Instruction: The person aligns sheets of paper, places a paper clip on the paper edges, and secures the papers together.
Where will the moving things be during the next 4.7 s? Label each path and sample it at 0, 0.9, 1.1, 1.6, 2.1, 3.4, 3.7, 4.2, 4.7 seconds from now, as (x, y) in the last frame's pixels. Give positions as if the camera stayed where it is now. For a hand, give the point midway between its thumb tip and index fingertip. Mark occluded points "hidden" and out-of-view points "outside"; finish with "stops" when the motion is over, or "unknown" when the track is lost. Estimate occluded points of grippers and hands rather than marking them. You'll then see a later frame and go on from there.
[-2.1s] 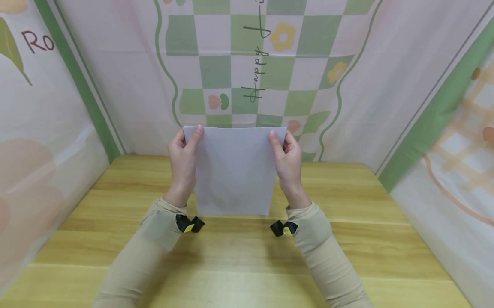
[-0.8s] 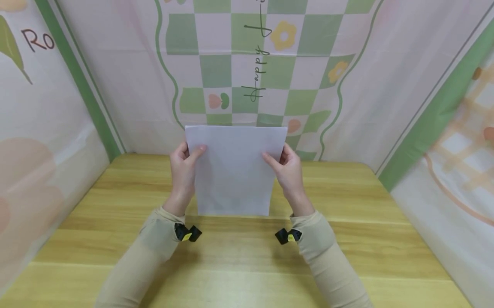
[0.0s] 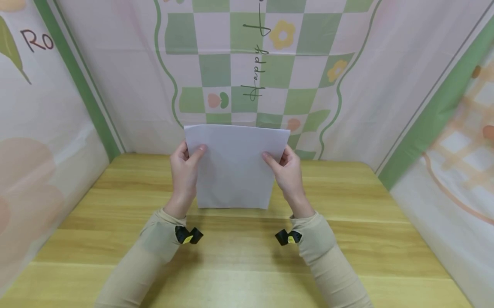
left hand: (212, 142) (212, 149) (212, 151) (207, 149) (206, 147) (198, 134) stops
right hand: (276, 149) (274, 155) (273, 156) (274, 156) (275, 153) (275, 152) (275, 152) (278, 157) (285, 165)

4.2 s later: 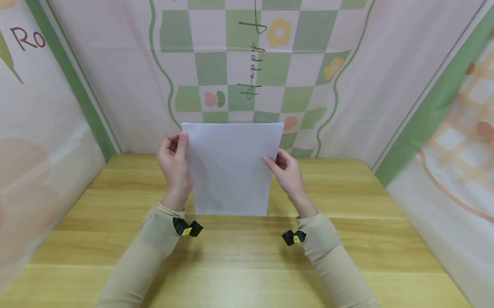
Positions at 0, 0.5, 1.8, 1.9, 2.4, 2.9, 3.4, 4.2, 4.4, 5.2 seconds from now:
right hand: (275, 155) (283, 163) (300, 170) (301, 171) (308, 175) (310, 180) (311, 185) stops

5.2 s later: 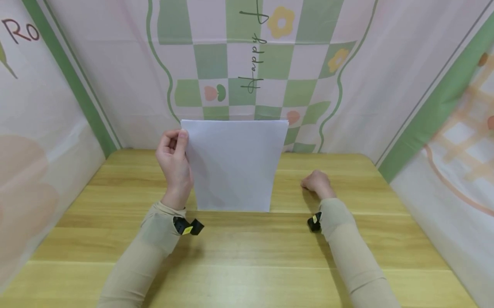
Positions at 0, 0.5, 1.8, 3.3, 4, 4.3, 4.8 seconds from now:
small red paper clip: hidden hidden hidden (301, 167) (298, 162) (297, 159) (293, 158)
right hand: (315, 184) (314, 183) (315, 179) (313, 164) (309, 158) (308, 156) (305, 154)

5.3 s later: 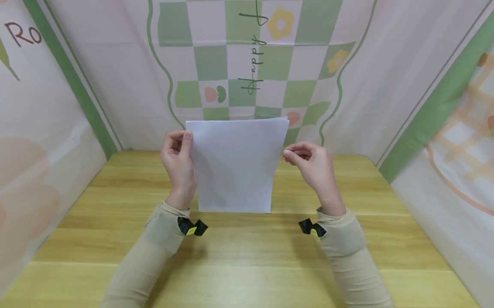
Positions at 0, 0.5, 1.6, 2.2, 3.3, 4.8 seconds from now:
small red paper clip: (284, 156) (276, 153) (260, 146) (252, 140) (239, 129) (229, 123)
left hand: (199, 132) (199, 132) (202, 133) (204, 133) (208, 135) (211, 136)
right hand: (295, 151) (287, 148) (271, 141) (263, 135) (251, 124) (240, 115)

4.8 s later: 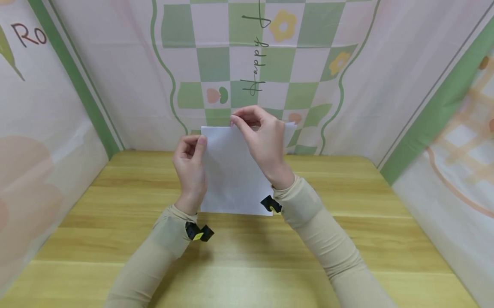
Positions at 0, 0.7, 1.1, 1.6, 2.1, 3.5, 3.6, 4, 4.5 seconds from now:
stack of white paper sheets: (241, 172) (241, 172) (242, 173) (243, 173) (242, 174) (244, 179) stops
small red paper clip: (232, 124) (227, 124) (225, 125) (224, 125) (225, 125) (226, 129) stops
right hand: (243, 116) (239, 116) (237, 118) (235, 118) (236, 118) (237, 120) (238, 121) (236, 123) (237, 126)

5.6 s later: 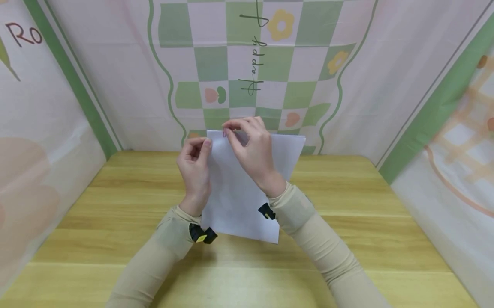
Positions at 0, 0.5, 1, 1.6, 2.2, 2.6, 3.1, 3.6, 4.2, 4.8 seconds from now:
right hand: (235, 128) (236, 129) (235, 130) (235, 132) (235, 132) (238, 129) (261, 130) (278, 132) (296, 130) (306, 138)

